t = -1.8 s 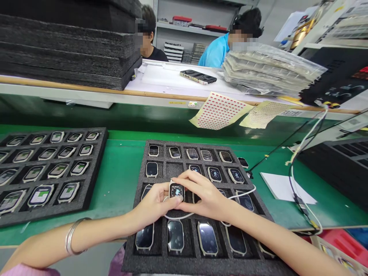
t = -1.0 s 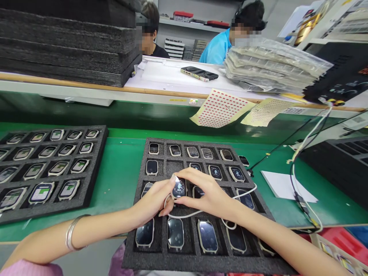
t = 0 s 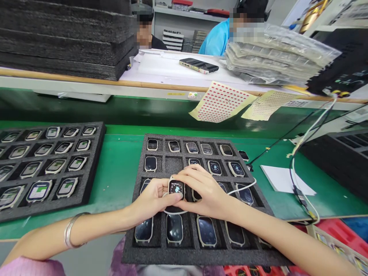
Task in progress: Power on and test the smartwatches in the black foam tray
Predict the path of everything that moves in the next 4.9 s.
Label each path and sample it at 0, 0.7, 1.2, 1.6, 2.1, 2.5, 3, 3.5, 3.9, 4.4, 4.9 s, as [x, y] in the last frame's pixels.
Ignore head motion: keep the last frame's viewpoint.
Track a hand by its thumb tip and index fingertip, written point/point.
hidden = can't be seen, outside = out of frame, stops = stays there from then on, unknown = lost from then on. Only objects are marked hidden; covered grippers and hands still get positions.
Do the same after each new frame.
left hand: [187, 193]/[179, 197] [186, 194]/[177, 198] [187, 191]/[182, 196] [187, 194]/[186, 192] [185, 190]/[178, 196] [182, 191]/[175, 197] [185, 195]/[179, 200] [177, 184]/[181, 196] [183, 187]/[182, 191] [186, 206]/[183, 189] [187, 197]/[185, 191]
right hand: [176, 197]/[172, 181] [176, 198]/[172, 179] [177, 196]/[175, 174] [179, 195]/[173, 179] [175, 195]/[172, 175] [173, 200]/[171, 175] [177, 209]/[172, 176] [178, 178]/[167, 172] [177, 201]/[168, 170] [182, 194]/[175, 173] [177, 192]/[170, 173]

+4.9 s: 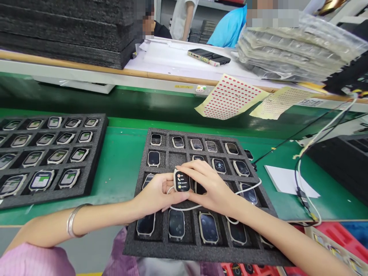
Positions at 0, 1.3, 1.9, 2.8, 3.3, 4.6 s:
silver smartwatch: [182, 181] [179, 185] [183, 201] [184, 187] [188, 177] [186, 182]
left hand: [193, 195]/[189, 188] [188, 188]/[181, 193] [188, 208]/[186, 211] [193, 199]/[187, 196] [196, 210]/[192, 185] [193, 203]/[193, 182]
right hand: [182, 189]/[175, 170] [178, 195]/[173, 172] [192, 205]/[178, 188] [184, 205]/[175, 175] [188, 184]/[182, 170] [188, 189]/[180, 169]

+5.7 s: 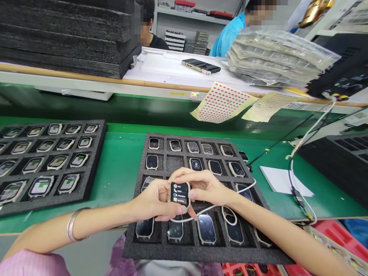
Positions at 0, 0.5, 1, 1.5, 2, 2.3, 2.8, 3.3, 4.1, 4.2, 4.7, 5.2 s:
silver smartwatch: [179, 195] [179, 188] [182, 202] [180, 191] [183, 193] [224, 203] [252, 152] hidden hidden hidden hidden hidden
black charging puck with white cable: hidden hidden hidden hidden hidden [198, 200] [169, 209] [163, 198] [149, 196] hidden hidden hidden
silver smartwatch: [152, 162] [152, 162] [152, 162] [152, 162] [152, 162] [152, 162] [152, 162] [152, 162] [160, 191] [160, 194] [158, 202] [156, 204]
left hand: [188, 210]/[191, 207] [188, 203]/[184, 202] [189, 222]/[193, 219] [189, 204]/[183, 202] [196, 206]/[189, 199] [209, 216]/[205, 209] [172, 210]/[172, 221] [171, 217]/[171, 207] [168, 217]/[164, 202] [167, 208]/[164, 202] [165, 213]/[161, 212] [162, 216]/[159, 213]
right hand: [190, 197]/[176, 184] [186, 208]/[172, 174] [194, 207]/[176, 188] [186, 206]/[173, 180] [185, 201]/[179, 182] [228, 217]/[224, 192] [249, 156]/[248, 153] [217, 140]/[209, 135] [162, 204]/[149, 183] [163, 209]/[151, 191] [156, 218]/[150, 196] [156, 219]/[147, 198]

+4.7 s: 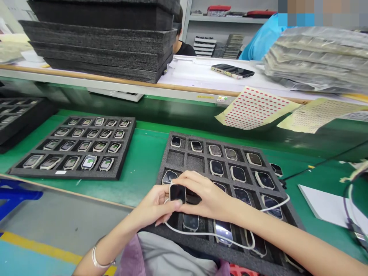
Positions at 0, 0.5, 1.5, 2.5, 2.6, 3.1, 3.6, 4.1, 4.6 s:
silver smartwatch: [178, 194] [176, 195] [172, 192] [173, 190] [175, 191] [184, 188] [176, 192] [177, 196] [176, 200]
left hand: [185, 201]/[180, 202] [183, 203]/[179, 203] [173, 199]/[178, 203] [179, 198]/[177, 202] [181, 197]/[179, 199] [188, 207]/[183, 196] [184, 197]/[178, 199] [183, 203]/[180, 202] [182, 208]/[183, 208]
right hand: [177, 205]/[172, 185] [177, 205]/[170, 185] [179, 190]/[167, 180] [181, 197]/[168, 180] [181, 203]/[169, 180] [183, 198]/[178, 178] [179, 198]/[171, 182] [177, 202]/[172, 186] [184, 208]/[170, 189]

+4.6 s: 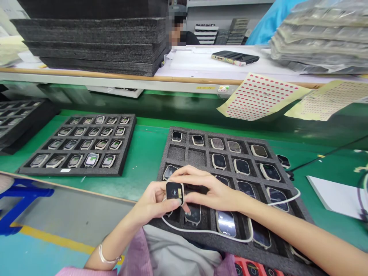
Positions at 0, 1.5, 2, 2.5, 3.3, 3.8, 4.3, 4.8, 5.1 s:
black charging puck with white cable: hidden [183, 198] [177, 191] [171, 184] hidden hidden hidden hidden hidden
silver smartwatch: [174, 193] [177, 151] stops
silver smartwatch: [170, 172] [170, 172] [170, 168] [172, 176] [177, 193] [174, 195] [174, 199] stops
left hand: [183, 201]/[184, 201] [196, 225]/[192, 209] unknown
right hand: [184, 201]/[170, 183] [177, 156]/[176, 144] [175, 165]/[167, 166] unknown

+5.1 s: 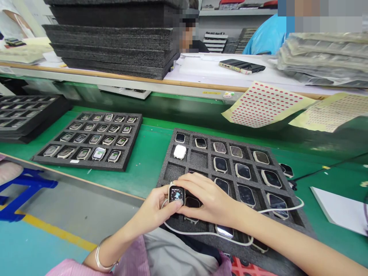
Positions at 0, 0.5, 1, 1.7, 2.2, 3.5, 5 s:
black charging puck with white cable: hidden hidden hidden [181, 207] [191, 198] hidden [217, 202]
silver smartwatch: [177, 195] [176, 196] [177, 196] [177, 179] stops
purple smartwatch: hidden hidden hidden [195, 189] [217, 183] [199, 206] [210, 190]
left hand: [184, 199]/[185, 198] [183, 200]/[186, 197] [183, 199]/[183, 200] [192, 221]/[185, 207] [208, 221]/[199, 205] [207, 211]/[203, 211] [230, 218]/[227, 220]
right hand: [178, 208]/[174, 188] [178, 207]/[174, 188] [177, 207]/[174, 188] [193, 193]/[194, 185] [214, 200]/[209, 176] [198, 219]/[193, 195] [221, 196]/[219, 184]

